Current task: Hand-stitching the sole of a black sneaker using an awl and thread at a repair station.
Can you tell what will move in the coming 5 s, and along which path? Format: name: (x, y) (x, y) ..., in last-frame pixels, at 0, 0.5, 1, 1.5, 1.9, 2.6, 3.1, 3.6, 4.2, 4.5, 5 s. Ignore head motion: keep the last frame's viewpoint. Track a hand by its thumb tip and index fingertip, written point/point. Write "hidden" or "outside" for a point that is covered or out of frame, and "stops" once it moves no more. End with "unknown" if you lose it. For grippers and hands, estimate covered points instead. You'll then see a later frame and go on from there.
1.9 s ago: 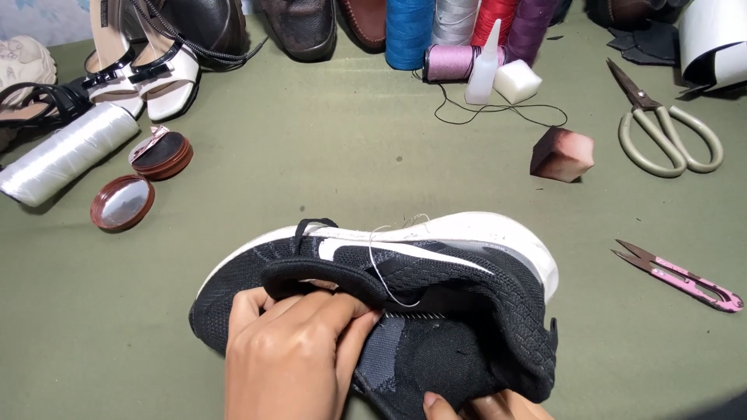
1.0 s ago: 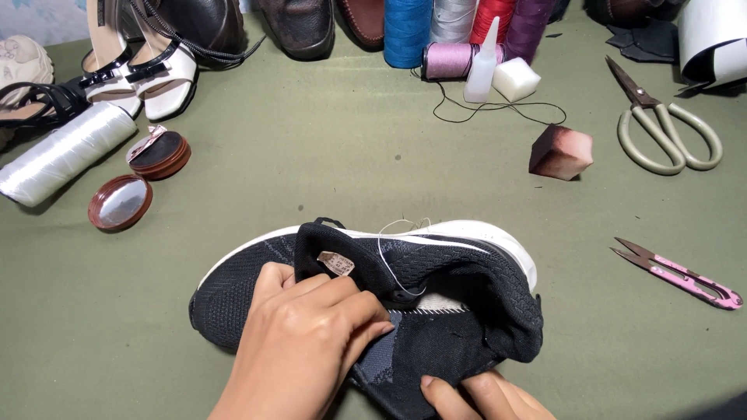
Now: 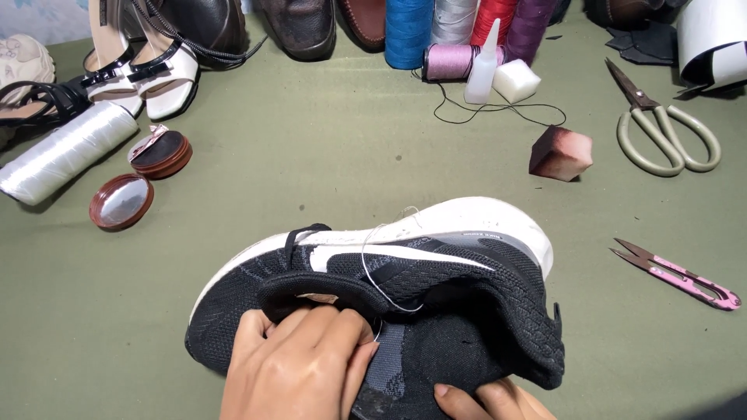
black sneaker with white sole: (379, 303) (379, 299) (376, 298) (366, 290) (368, 297) (378, 253) (381, 231) (385, 228) (382, 223) (396, 242) (391, 258)
wooden-handled stitching awl: hidden hidden hidden (442, 371) (448, 371) (458, 330) (448, 312) (452, 312) (469, 317) (513, 340) (484, 340)
white stitching thread: (376, 286) (385, 284) (388, 278) (378, 304) (371, 318) (389, 274) (416, 293) (419, 292) (417, 258) (410, 284) (410, 302)
left hand: (370, 331)/(351, 352) (383, 334)/(367, 352) (367, 324)/(357, 343) (349, 311)/(365, 314) (335, 344)/(348, 367) (395, 335)/(373, 305) (391, 257)/(366, 259) (398, 255)/(373, 257) (393, 251)/(374, 253) (380, 263)/(348, 269) (378, 276)/(353, 278)
right hand: (452, 413)/(437, 387) (454, 398)/(436, 378) (457, 388)/(437, 360) (439, 345)/(448, 323) (470, 354)/(462, 318) (434, 335)/(511, 251) (441, 314)/(436, 290) (447, 316)/(445, 294) (462, 328)/(461, 298) (510, 340)/(496, 319) (486, 337)/(476, 331)

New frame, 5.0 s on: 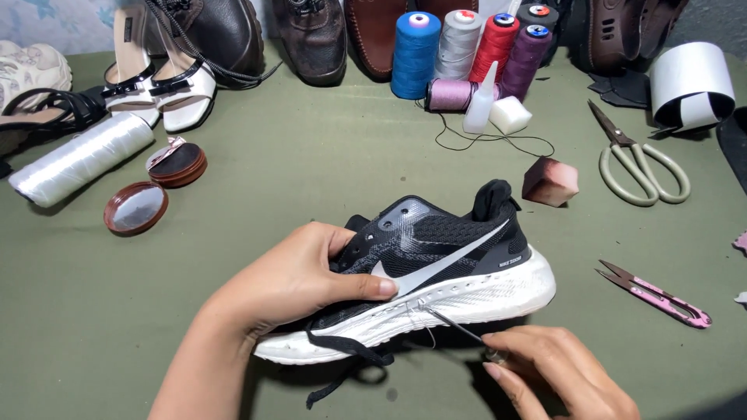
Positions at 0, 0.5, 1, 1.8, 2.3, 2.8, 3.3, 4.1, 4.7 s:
wooden-handled stitching awl: (493, 355) (515, 363) (503, 353) (500, 350) (480, 358) (491, 360) (492, 371) (486, 379) (489, 380)
white stitching thread: (423, 317) (433, 323) (431, 322) (432, 322) (428, 326) (431, 332) (430, 330) (434, 325) (439, 327)
right hand: (495, 352)/(485, 346) (505, 367)/(502, 346) (499, 359)/(497, 336) (491, 351)/(491, 333) (479, 366)/(478, 334) (491, 361)/(483, 342) (486, 372)/(480, 351) (473, 381)/(483, 359) (477, 384)/(487, 364)

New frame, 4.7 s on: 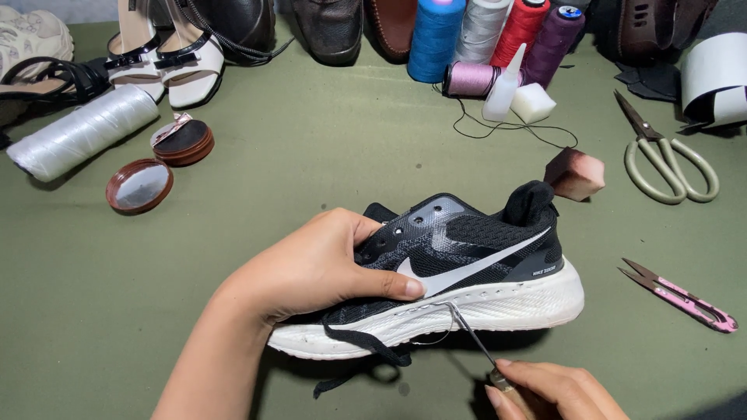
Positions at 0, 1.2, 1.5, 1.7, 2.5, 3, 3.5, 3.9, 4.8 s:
black sneaker with white sole: (430, 271) (430, 270) (430, 272) (430, 271) (424, 263) (432, 250) (438, 286) (420, 227) (418, 203)
wooden-handled stitching awl: (500, 378) (504, 379) (502, 384) (504, 387) (648, 360) (592, 329) (608, 352) stops
white stitching thread: (449, 322) (455, 316) (450, 321) (451, 322) (474, 289) (458, 251) hidden hidden hidden
left hand: (421, 294)/(381, 288) (422, 290)/(383, 284) (422, 291)/(383, 285) (422, 292)/(382, 285) (410, 285)/(381, 283) (421, 260)/(401, 266) (439, 269)/(450, 257) (421, 190)/(423, 193) (376, 197)/(395, 210)
right hand: (488, 382)/(499, 361) (495, 389)/(505, 363) (495, 397)/(502, 368) (494, 400)/(501, 369) (623, 360)/(643, 341) (578, 314)/(587, 279) (511, 224)/(514, 189) (429, 158)/(447, 167) (438, 158)/(441, 163)

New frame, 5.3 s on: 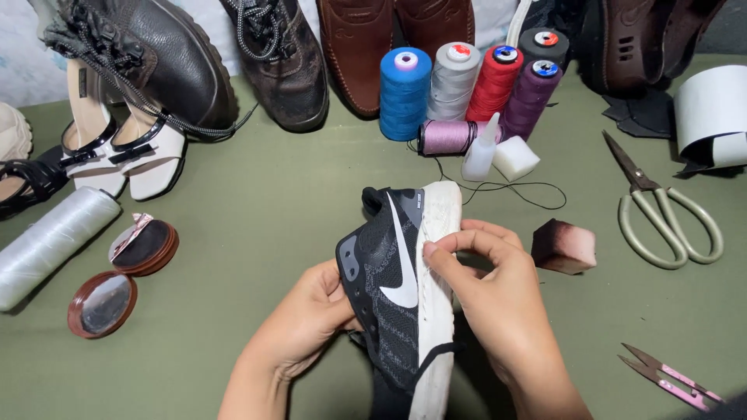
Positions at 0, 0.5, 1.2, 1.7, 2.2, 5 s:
black sneaker with white sole: (406, 297) (423, 297) (435, 306) (440, 307) (443, 307) (362, 276)
white stitching thread: hidden hidden (429, 239) (428, 248) (421, 242) (386, 204)
left hand: (381, 293)/(382, 288) (422, 351)/(425, 304) (431, 323)/(432, 305) (448, 340)/(449, 325) (452, 341)/(454, 328) (339, 333)/(316, 277)
right hand: (427, 249)/(429, 254) (439, 255)/(443, 259) (458, 252)/(457, 255) (456, 258)/(458, 240) (451, 257)/(454, 249) (707, 418)/(628, 357)

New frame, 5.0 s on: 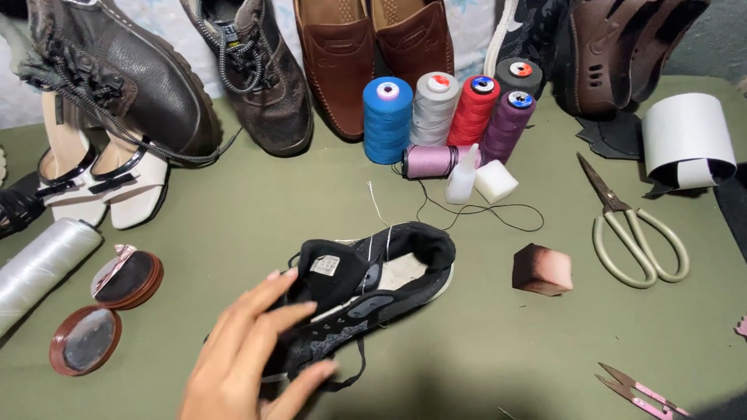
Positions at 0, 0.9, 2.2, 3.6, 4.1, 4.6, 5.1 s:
black sneaker with white sole: (356, 301) (344, 315) (320, 300) (323, 329) (344, 291) (346, 304) (358, 304)
wooden-handled stitching awl: hidden hidden hidden hidden outside outside (443, 404)
white stitching thread: (383, 228) (383, 228) (383, 228) (404, 346) (367, 324) (379, 327) (384, 310)
left hand: (335, 358)/(312, 304) (202, 372)/(197, 407) (264, 360)/(218, 312) (319, 364)/(324, 388) (337, 309)/(312, 295) (320, 297)/(334, 257) (346, 282)/(359, 242)
right hand: outside/(608, 367) (399, 339)/(408, 298) (377, 324)/(369, 294) (433, 341)/(426, 347) (540, 366)/(549, 325) outside/(540, 404) (439, 415)/(430, 362)

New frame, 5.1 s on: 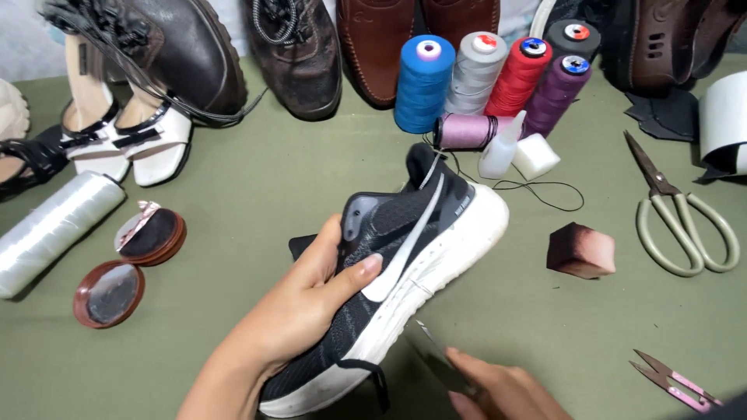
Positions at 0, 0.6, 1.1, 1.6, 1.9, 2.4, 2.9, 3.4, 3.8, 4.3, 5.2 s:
black sneaker with white sole: (388, 280) (396, 282) (399, 286) (400, 287) (402, 287) (406, 286) (398, 284) (395, 312) (403, 319) (413, 320) (432, 322)
wooden-handled stitching awl: (465, 385) (497, 370) (490, 361) (484, 353) (484, 345) (482, 318) (446, 318) (463, 363) hidden hidden hidden
white stitching thread: (418, 287) (435, 296) (436, 296) (435, 295) (440, 295) (447, 302) (428, 309) (408, 317) (422, 328) (425, 325) (427, 338)
left hand: (376, 256)/(388, 216) (395, 251)/(410, 219) (403, 262)/(413, 240) (409, 270)/(400, 263) (427, 285)/(401, 257) (426, 292)/(397, 260) (424, 282)/(397, 253) (412, 357)/(423, 359) (406, 378)/(423, 374) (420, 357)/(422, 352) (407, 345)/(405, 366)
right hand: (460, 395)/(451, 342) (493, 388)/(482, 334) (489, 371)/(478, 327) (487, 357)/(471, 326) (495, 346)/(477, 315) (492, 326)/(487, 302) (464, 337)/(453, 311) (461, 356)/(454, 344) (475, 372)/(471, 358) (508, 379)/(521, 325) (479, 395)/(494, 375)

